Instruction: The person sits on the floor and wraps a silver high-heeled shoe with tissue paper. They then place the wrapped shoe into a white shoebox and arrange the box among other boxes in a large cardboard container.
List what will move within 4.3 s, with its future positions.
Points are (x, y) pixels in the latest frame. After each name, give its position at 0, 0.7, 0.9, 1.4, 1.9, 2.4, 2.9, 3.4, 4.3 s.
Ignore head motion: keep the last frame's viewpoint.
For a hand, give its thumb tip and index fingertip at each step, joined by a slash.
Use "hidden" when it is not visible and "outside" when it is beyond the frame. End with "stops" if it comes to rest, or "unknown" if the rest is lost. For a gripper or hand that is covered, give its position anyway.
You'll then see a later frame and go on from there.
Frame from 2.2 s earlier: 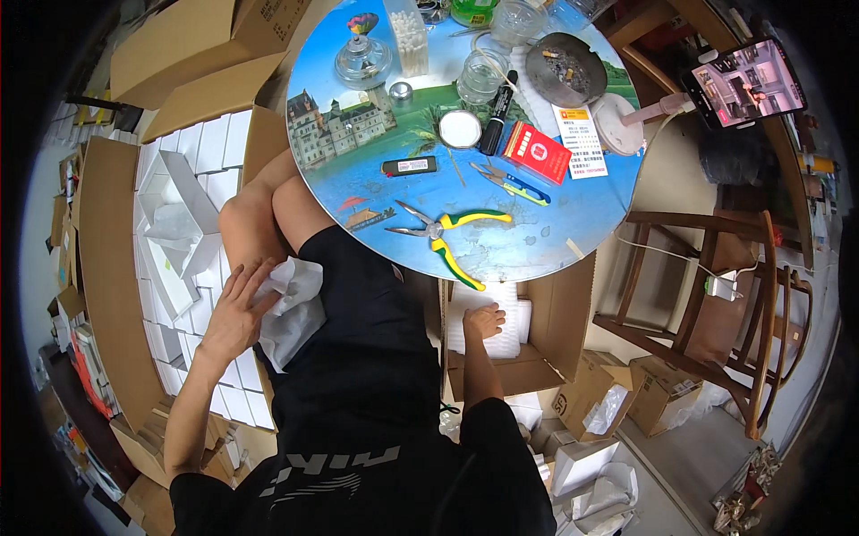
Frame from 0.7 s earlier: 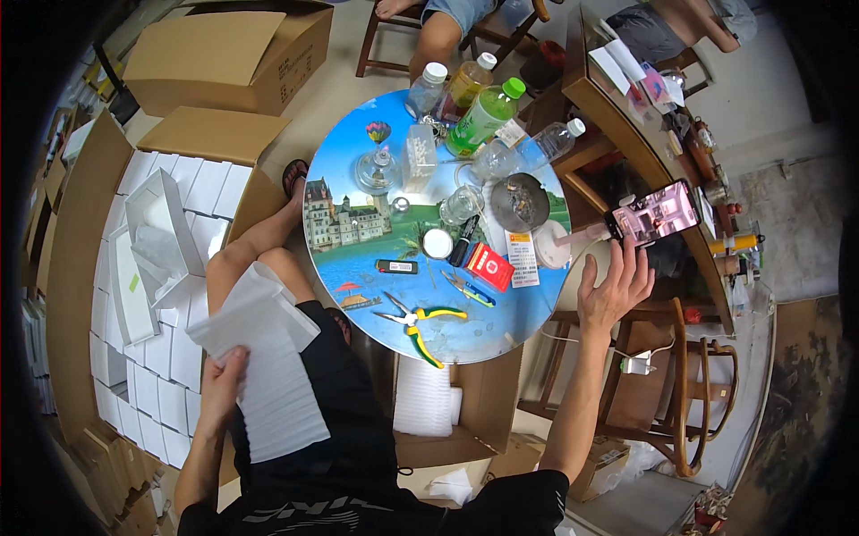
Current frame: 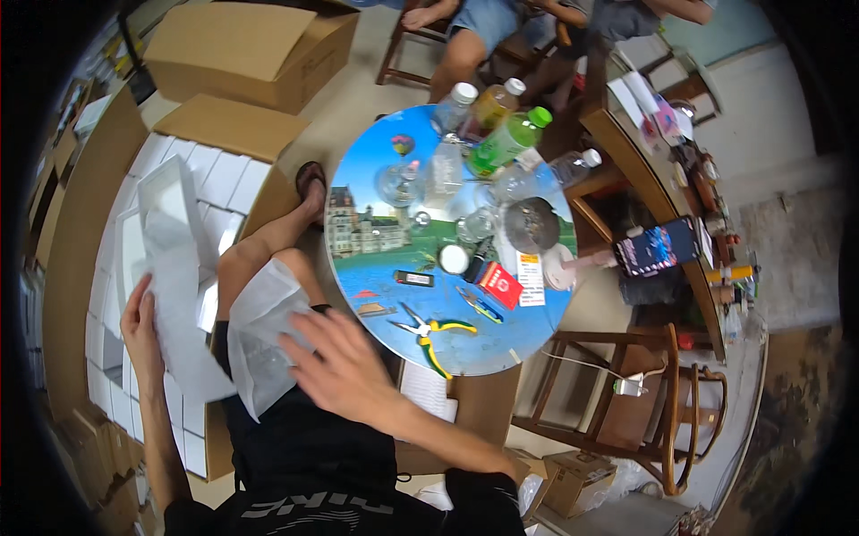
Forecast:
shoe wrapped in white tissue: (264, 335) (261, 358) (235, 310) (177, 201) (187, 225) hidden hidden hidden hidden
white foam sheet: (185, 322) (164, 192) (182, 210) (190, 248) hidden hidden hidden hidden hidden
white shoebox base: (172, 221) (172, 221) (172, 221) (172, 221) (172, 221) (168, 204) (189, 219) (163, 249) (94, 337)
white shoebox lid with green sticker: (129, 255) (129, 255) (129, 255) (129, 255) (136, 264) (143, 223) (181, 220) (154, 248) (80, 334)
left hand: (152, 297)/(146, 272) (172, 216)/(150, 196) (185, 231)/(163, 209) (177, 209)/(170, 193) (154, 267)/(144, 249) (116, 230)/(126, 219) (154, 214)/(164, 216) (126, 258)/(134, 252) (110, 384)/(102, 378)
right hand: (298, 370)/(290, 337) (274, 336)/(272, 318) (257, 275)/(258, 255) (164, 172)/(172, 166) (165, 184)/(169, 179) (156, 208)/(169, 184) (195, 199)/(208, 186) (163, 240)/(169, 211) (104, 303)/(61, 286)

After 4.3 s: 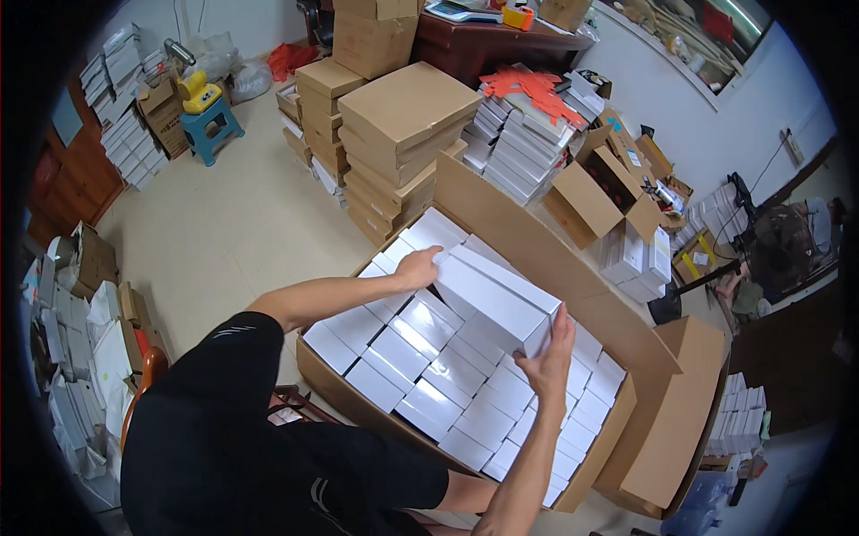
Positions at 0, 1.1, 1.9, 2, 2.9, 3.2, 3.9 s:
white shoebox base: (493, 303) (508, 290) (485, 274) (489, 272) (458, 291) stops
white shoebox lid with green sticker: (503, 279) (513, 260) (488, 239) (491, 238) hidden hidden hidden
left hand: (436, 270)/(445, 254) (442, 295)/(465, 254) (435, 304)/(448, 265) (430, 301)/(446, 266) (430, 306)/(444, 289) stops
right hand: (520, 358)/(564, 307) (552, 324)/(579, 260) (526, 298)/(526, 233) (525, 296)/(526, 231) (488, 273)/(495, 258) (487, 272)/(492, 261) (494, 263)/(500, 247)

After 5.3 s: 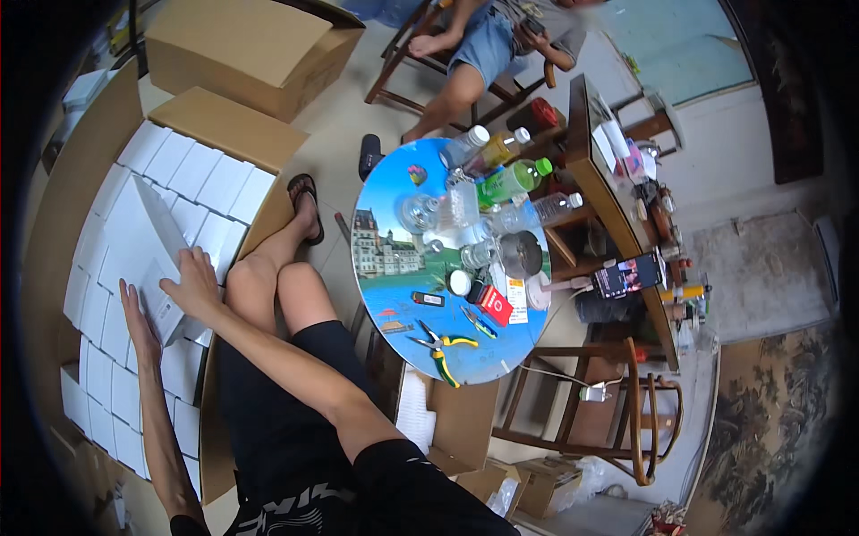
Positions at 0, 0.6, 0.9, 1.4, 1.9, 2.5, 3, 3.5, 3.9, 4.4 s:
white shoebox base: (160, 261) (167, 247) (160, 243) stops
white shoebox lid with green sticker: (138, 257) (131, 305) (124, 322) stops
silver studded high-heeled sandal: hidden (161, 253) (161, 253) (156, 230) (157, 345) (252, 328) (298, 368) (284, 378) stops
left hand: (132, 287)/(125, 279) (121, 346)/(109, 338) (188, 330)/(172, 316) (181, 315)/(171, 313) (230, 359)/(213, 328) (254, 334)/(264, 319) (257, 406)/(265, 401) (265, 399)/(264, 412) (263, 385)/(276, 401) (256, 375)/(272, 386)
right hand: (168, 285)/(183, 262) (170, 269)/(167, 243) (162, 264)/(167, 252) (180, 232)/(177, 234) (228, 341)/(214, 320) (324, 347)/(315, 345) (296, 385)/(295, 377) (299, 404)/(291, 397) (356, 388)/(349, 381) (385, 390)/(380, 379)

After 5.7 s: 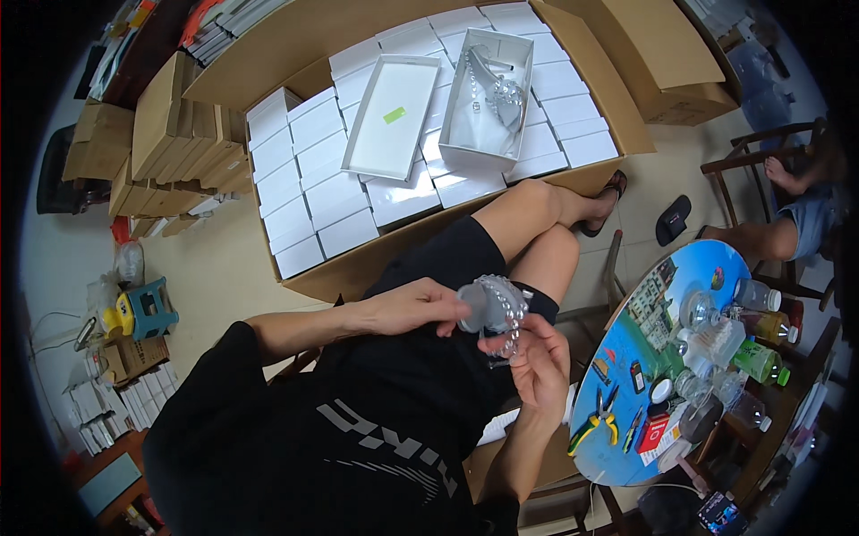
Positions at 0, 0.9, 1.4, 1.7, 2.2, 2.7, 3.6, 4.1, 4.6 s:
silver studded high-heeled sandal: (493, 308) (506, 291) (497, 312) (523, 305) (539, 309) (506, 298) (528, 292) (530, 280) (525, 250)
small white wiping pad: hidden hidden hidden hidden hidden hidden (590, 284) (595, 289) (477, 300)
left hand: (465, 310)/(462, 329) (492, 338)/(472, 312) (512, 302)/(496, 324) (506, 314)/(508, 327) (507, 325)/(506, 341) (471, 303)/(462, 322) (487, 327)/(485, 307) (480, 310)/(486, 300) (463, 247)/(494, 261)
right hand: (528, 340)/(512, 315) (537, 341)/(564, 316) (530, 346)/(540, 335) (551, 343)/(561, 320) (590, 338)/(592, 315) (497, 339)/(494, 327) (588, 323)/(590, 293) (512, 343)/(499, 315) (503, 318)/(499, 300)

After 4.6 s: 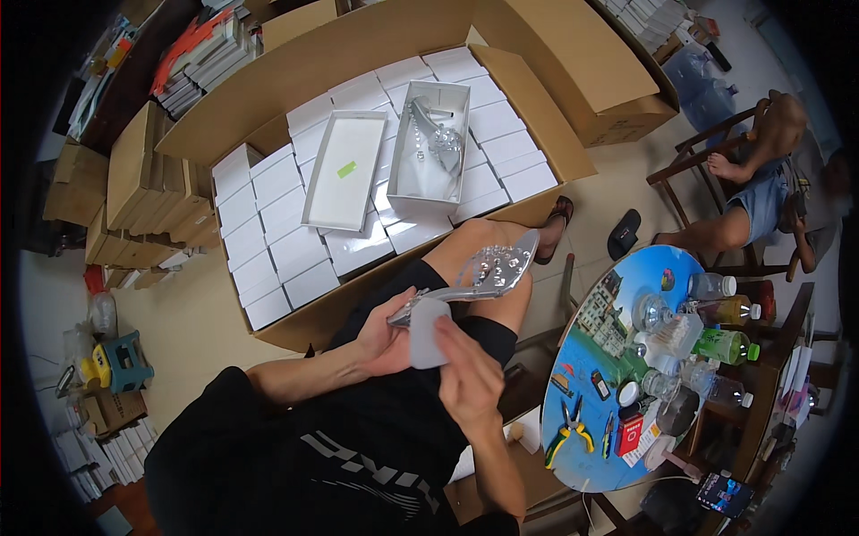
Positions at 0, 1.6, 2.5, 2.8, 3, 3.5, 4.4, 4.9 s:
silver studded high-heeled sandal: (470, 284) (471, 304) (488, 318) (482, 311) (482, 308) (482, 307) (468, 291) (480, 327)
small white wiping pad: (428, 332) (551, 272) hidden hidden hidden hidden hidden hidden
left hand: (413, 288)/(442, 297) (435, 348)/(444, 331) (370, 291)/(412, 304) (425, 320)/(451, 284) (430, 315)/(448, 276) (431, 301)/(456, 274) (440, 319)/(446, 262) (441, 365)/(485, 348)
right hand: (454, 346)/(447, 330) (511, 281)/(540, 250) (583, 306)/(571, 264) (573, 297)/(549, 256) (516, 306)/(523, 291) (496, 313)/(507, 301) (485, 346)/(486, 340) (492, 343)/(505, 321)

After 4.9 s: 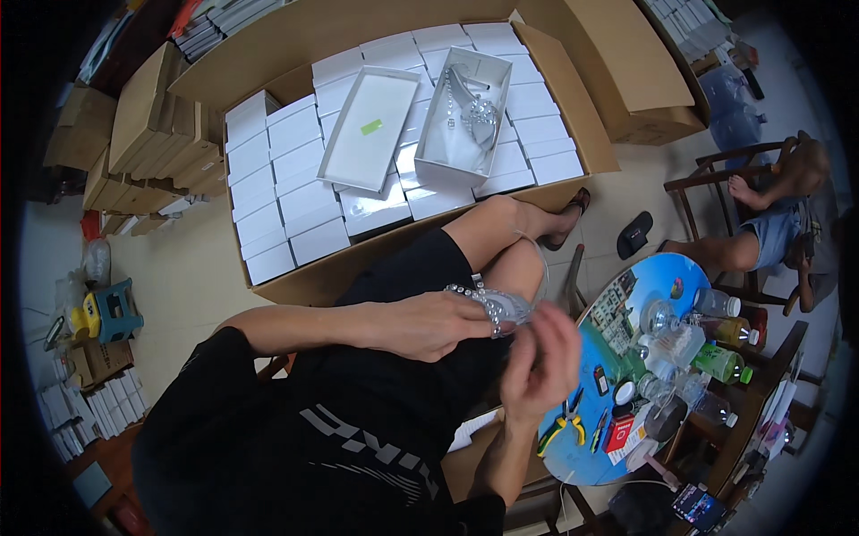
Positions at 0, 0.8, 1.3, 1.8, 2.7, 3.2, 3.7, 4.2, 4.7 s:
silver studded high-heeled sandal: (499, 308) (500, 321) (510, 312) (502, 321) (489, 309) (478, 287) (453, 356) (497, 271) (500, 278)
left hand: (454, 342)/(502, 331) (462, 356)/(471, 335) (501, 363)/(498, 348) (466, 355)/(475, 342) (462, 316)/(452, 322) (428, 289)/(420, 306) (429, 330)/(405, 331) (449, 290)/(445, 302) (445, 299)/(451, 304)
right hand: (516, 327)/(533, 307) (532, 326)/(538, 305) (543, 351)/(541, 340) (512, 366)/(536, 328) (466, 336)/(468, 329) (500, 362)/(501, 353) (497, 317)/(498, 305) (453, 334)/(456, 318) (464, 333)/(473, 321)

